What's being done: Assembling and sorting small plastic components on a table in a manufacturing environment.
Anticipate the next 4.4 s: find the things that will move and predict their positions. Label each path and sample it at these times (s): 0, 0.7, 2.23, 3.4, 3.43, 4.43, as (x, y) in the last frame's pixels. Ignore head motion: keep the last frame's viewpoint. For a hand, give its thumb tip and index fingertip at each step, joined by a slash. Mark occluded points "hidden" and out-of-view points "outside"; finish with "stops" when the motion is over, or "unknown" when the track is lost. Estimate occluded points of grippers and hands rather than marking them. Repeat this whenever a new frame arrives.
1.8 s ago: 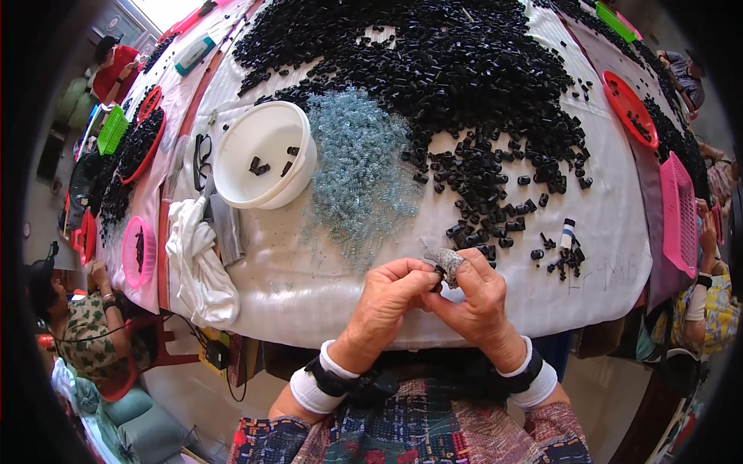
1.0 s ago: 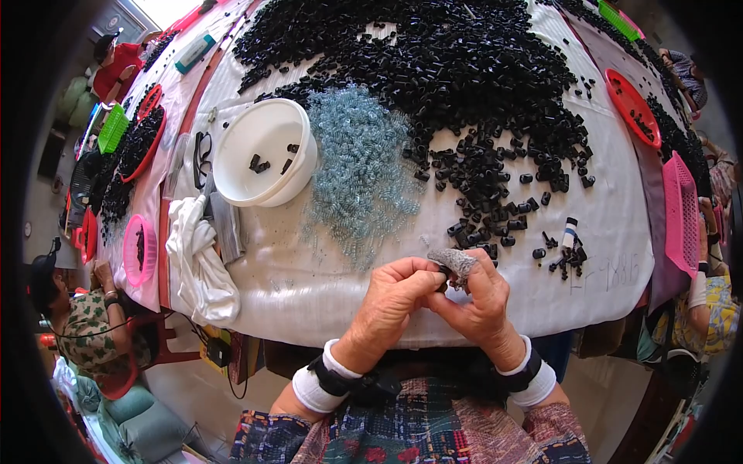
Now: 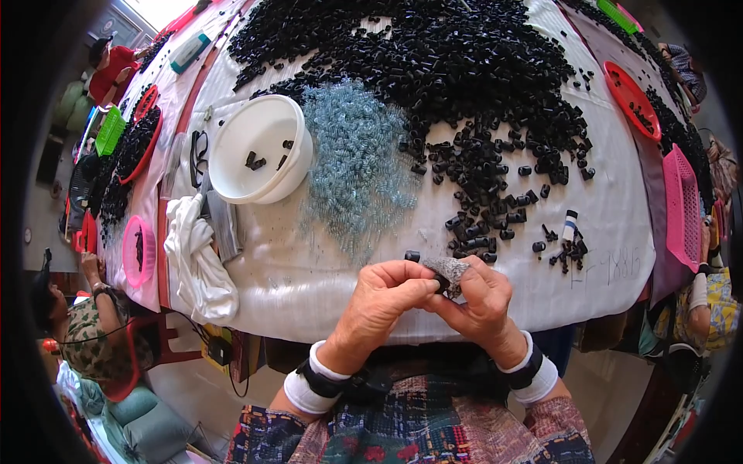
black plastic cylindrical assembly: (442, 283) (442, 278) (278, 161) stops
left hand: (428, 284)/(433, 277) (405, 264)/(428, 271) (428, 268)/(435, 258) (423, 286)/(434, 270) (426, 288)/(435, 272) (372, 248)/(375, 243)
right hand: (429, 292)/(443, 272) (431, 288)/(448, 267) (430, 303)/(433, 244) (425, 351)/(410, 302) (427, 354)/(409, 302) (436, 266)/(431, 239)

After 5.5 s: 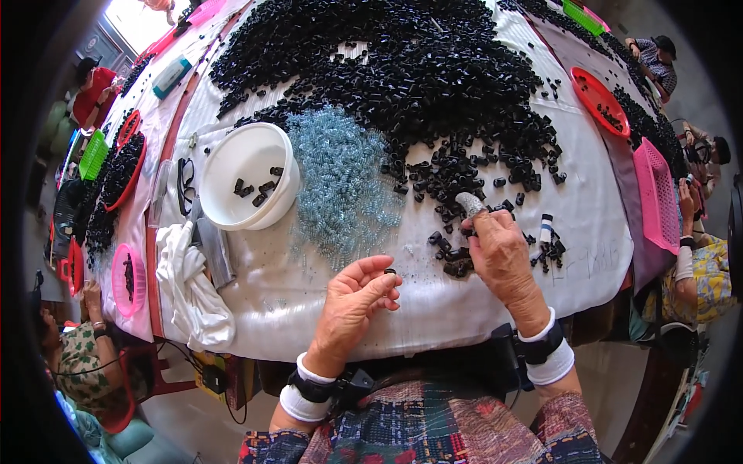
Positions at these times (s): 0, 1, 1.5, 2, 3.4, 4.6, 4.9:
black plastic cylindrical cap: (389, 273) (398, 273) (405, 272) (412, 271) (404, 268) (423, 267) (425, 267)
left hand: (387, 277)/(391, 260) (399, 281)/(396, 269) (411, 283)/(400, 276) (415, 278)/(411, 267) (406, 275)/(404, 266) (425, 275)/(424, 261) (429, 280)/(424, 265)
right hand: (475, 235)/(468, 213) (422, 269)/(415, 246) (422, 283)/(413, 268) (440, 266)/(429, 237) (428, 230)/(421, 218) (451, 258)/(454, 238) (440, 259)/(441, 241)

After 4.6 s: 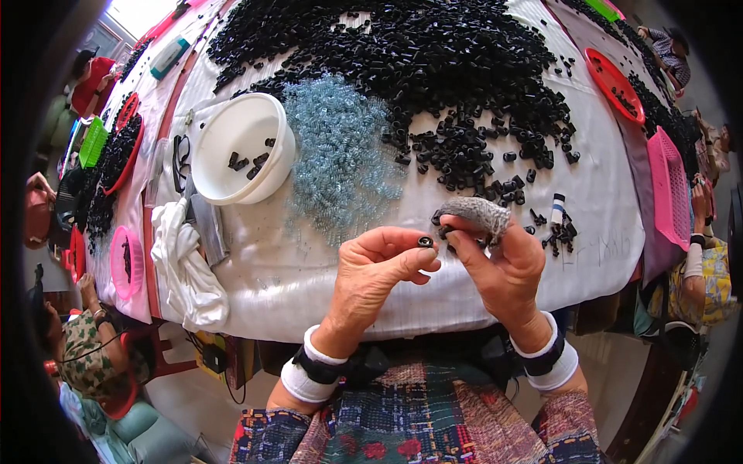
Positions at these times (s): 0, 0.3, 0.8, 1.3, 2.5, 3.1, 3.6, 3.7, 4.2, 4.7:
black plastic cylindrical cap: (425, 242) (425, 243) (420, 245) (419, 246) (420, 247) (419, 244) (427, 250) (428, 253) stops
small black plastic insert: (445, 230) (432, 232) (427, 237) (424, 242) (426, 241) hidden hidden hidden hidden hidden
left hand: (426, 252)/(425, 236) (430, 257)/(426, 241) (427, 258)/(422, 242) (423, 256)/(419, 243) (424, 256)/(421, 241) (420, 248)/(418, 246) (416, 235)/(423, 230) (416, 238)/(423, 233) (420, 241)/(426, 240) (415, 245)/(420, 242)
right hand: (455, 233)/(458, 211) (443, 235)/(445, 214) (439, 241)/(438, 228) (436, 247)/(443, 242) (437, 247)/(444, 240) (436, 248)/(441, 246) (418, 259)/(432, 233) (420, 257)/(433, 233) (426, 259)/(441, 249) (423, 263)/(437, 252)

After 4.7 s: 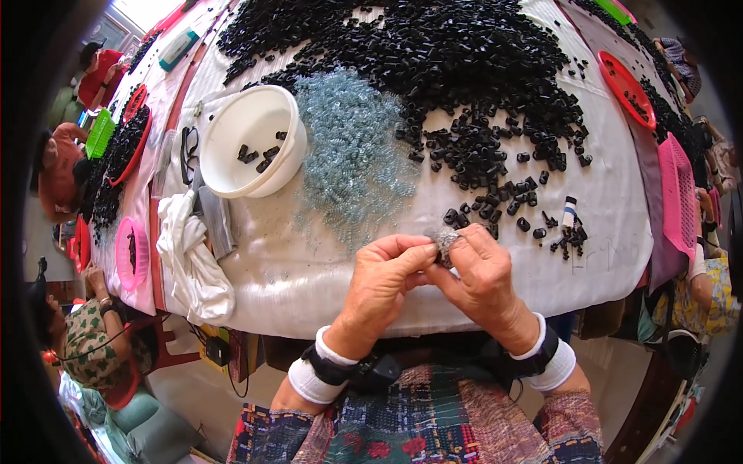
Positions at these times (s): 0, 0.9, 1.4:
black plastic cylindrical cap: (442, 259) (330, 178) (280, 144)
left hand: (426, 245)/(430, 243) (233, 152)/(247, 144) (296, 169)/(305, 157)
right hand: (433, 264)/(447, 253) (465, 217)/(462, 205) (456, 231)/(452, 217)

